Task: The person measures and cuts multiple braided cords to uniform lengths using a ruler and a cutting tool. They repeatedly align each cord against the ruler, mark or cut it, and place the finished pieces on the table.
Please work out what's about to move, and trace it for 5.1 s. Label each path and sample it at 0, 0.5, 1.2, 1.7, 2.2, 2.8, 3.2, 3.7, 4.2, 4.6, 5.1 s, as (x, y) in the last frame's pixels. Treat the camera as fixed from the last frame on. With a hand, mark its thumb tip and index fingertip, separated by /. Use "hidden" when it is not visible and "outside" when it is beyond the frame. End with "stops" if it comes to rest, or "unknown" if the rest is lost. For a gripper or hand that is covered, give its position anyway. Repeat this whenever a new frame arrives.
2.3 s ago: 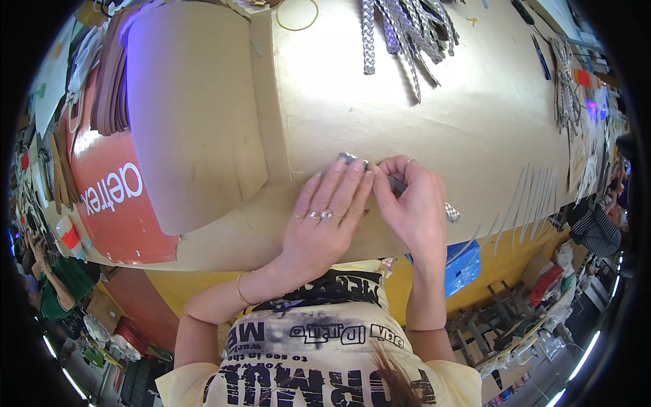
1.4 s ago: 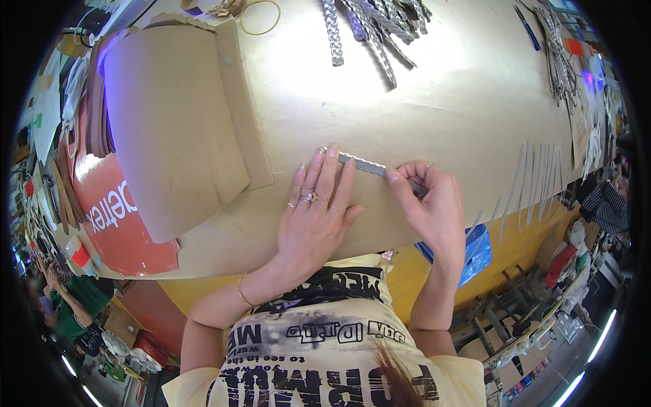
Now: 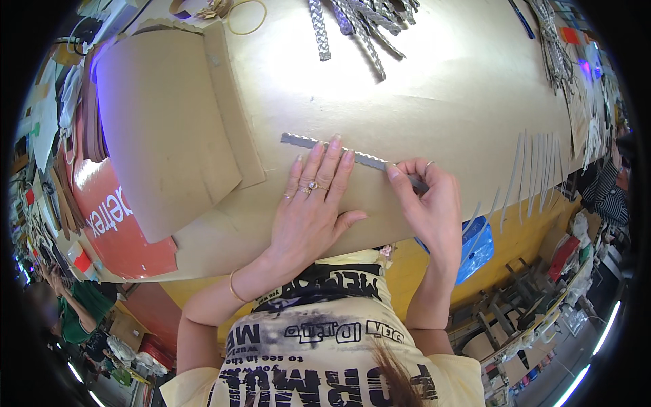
left hand: (360, 215)/(348, 151) (358, 218)/(368, 169) unknown
right hand: (394, 169)/(396, 178) (392, 167)/(395, 177) (395, 165)/(401, 173) (391, 166)/(397, 174) (389, 167)/(397, 172) (412, 184)/(416, 187) (408, 184)/(412, 188) (405, 181)/(412, 186) (420, 194)/(421, 199) (419, 194)/(419, 198) (425, 210)/(434, 203)

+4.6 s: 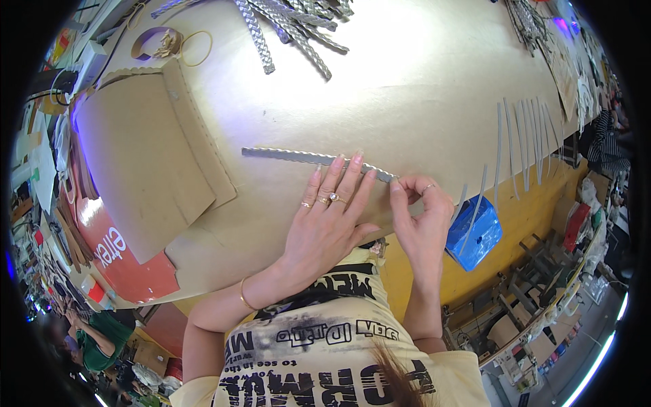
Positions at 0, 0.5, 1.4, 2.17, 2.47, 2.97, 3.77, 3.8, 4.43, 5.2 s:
silver braided cord: (321, 158) (321, 158) (323, 155) (327, 155) (335, 155) (366, 85) (394, 8) stops
thin grey backing strip: (321, 160) (321, 160) (325, 157) (327, 154) (335, 155) (366, 85) (395, 9) stops
silver braided cord: (254, 28) (254, 28) (254, 28) (254, 28) (254, 28) (254, 28) (266, 16) (269, 15) (322, 183) (324, 160)
thin grey backing strip: (457, 210) (457, 210) (457, 210) (457, 210) (457, 210) (457, 210) (457, 210) (457, 210) (457, 210) (448, 223)
left hand: (370, 229)/(368, 172) (375, 224)/(379, 175) (326, 208)/(321, 150) (319, 199)/(278, 140) (322, 192)/(282, 135) (320, 183)/(301, 137) (326, 192)/(312, 151) (326, 194)/(313, 153) (286, 196)/(258, 153) (320, 196)/(304, 142)
right hand: (396, 186)/(398, 191) (406, 202)/(414, 193) (377, 206)/(389, 173) (329, 209)/(376, 170) (356, 195)/(400, 166) (391, 113)/(395, 110) outside outside (294, 149)/(300, 159) (459, 211)/(463, 211)

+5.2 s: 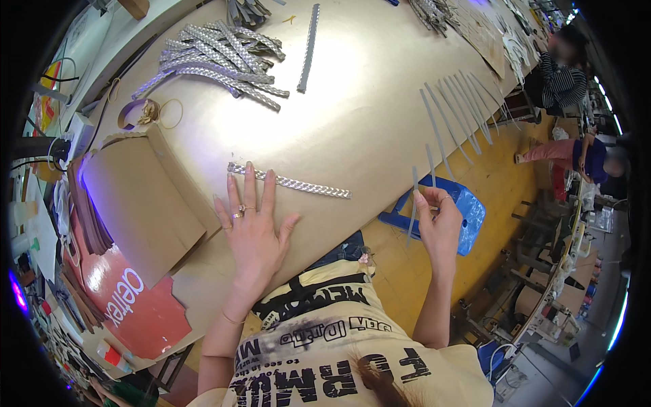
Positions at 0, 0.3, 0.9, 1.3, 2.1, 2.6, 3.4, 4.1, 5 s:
thin grey backing strip: (414, 207) (422, 193) (322, 198) (277, 194) (271, 187) (272, 185) (269, 185) (280, 188) (278, 188)
left hand: (295, 216)/(270, 173) (297, 215)/(269, 172) (309, 221)/(282, 179) (313, 222)/(285, 182) (295, 229)/(264, 195) (295, 232)/(266, 198) (261, 218)/(241, 183) (263, 217)/(238, 181) (263, 217)/(235, 183)
right hand: (419, 191)/(425, 192) (415, 185)/(417, 189) (324, 194)/(297, 179) (278, 188)/(279, 187) (259, 178)/(267, 185) (259, 178)/(269, 185) (256, 179)/(266, 186) (284, 181)/(300, 189) (279, 182)/(295, 190)

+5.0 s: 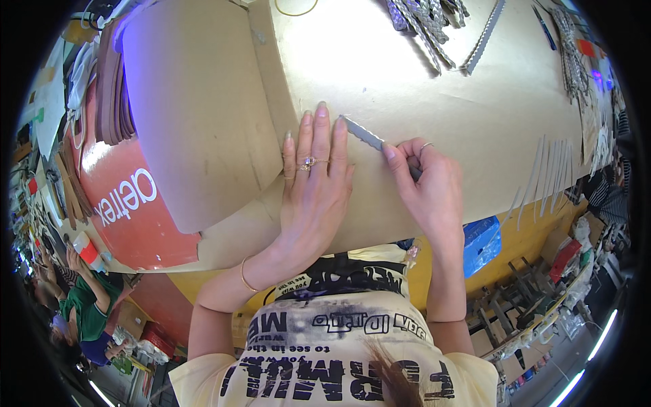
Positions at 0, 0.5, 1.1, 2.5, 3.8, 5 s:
left hand: (343, 169)/(337, 120) (376, 199)/(368, 135) (380, 201)/(372, 137) (384, 212)/(398, 157) (396, 214)/(403, 161) (405, 229)/(414, 176)
right hand: (391, 146)/(398, 162) (389, 148)/(398, 162) (418, 163)/(421, 177) (411, 161)/(419, 174) (443, 184)/(439, 192) (442, 184)/(443, 192)

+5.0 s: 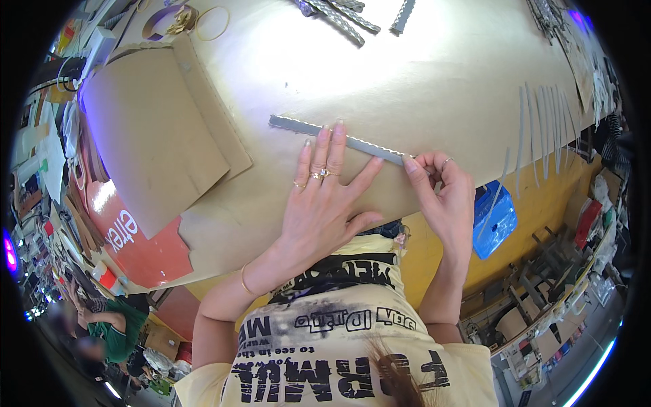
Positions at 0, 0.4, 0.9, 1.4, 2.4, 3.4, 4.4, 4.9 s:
left hand: (380, 215)/(377, 158) (383, 224)/(380, 160) (388, 226)/(372, 149) (390, 220)/(385, 155) (396, 222)/(397, 158) unknown
right hand: (410, 160)/(416, 169) (409, 157)/(416, 168) (407, 158)/(414, 168) (411, 162)/(418, 170) (417, 160)/(421, 164) (417, 169)/(427, 166) (429, 172)/(435, 164) (426, 181)/(415, 152)

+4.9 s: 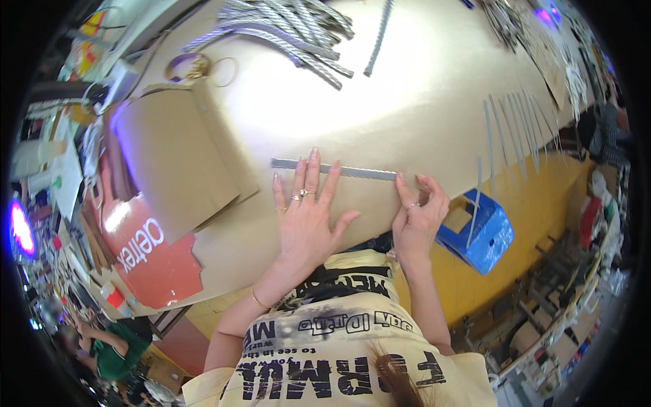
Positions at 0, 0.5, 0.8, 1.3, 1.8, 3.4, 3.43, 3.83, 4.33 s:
silver braided cord: (337, 170) (344, 159) (341, 163) (382, 71) (391, 37) stops
thin grey backing strip: (337, 171) (344, 160) (341, 163) (382, 71) (390, 37) stops
silver braided cord: hidden hidden hidden hidden (299, 44) (336, 151) (337, 152) (340, 153) (342, 151)
left hand: (356, 215)/(336, 163) (332, 192)/(273, 153) (325, 190)/(271, 155) (320, 198)/(279, 166) (320, 203)/(291, 173) (347, 199)/(334, 156) (347, 199)/(333, 156) (345, 199)/(340, 154) (353, 204)/(343, 154)
right hand: (410, 199)/(395, 174) (403, 187)/(398, 167) (366, 177)/(375, 152) (389, 119)/(396, 109) (306, 60)/(314, 42) (388, 170)/(395, 162) (406, 169)/(413, 162) (479, 181)/(484, 187) (478, 180)/(481, 182)

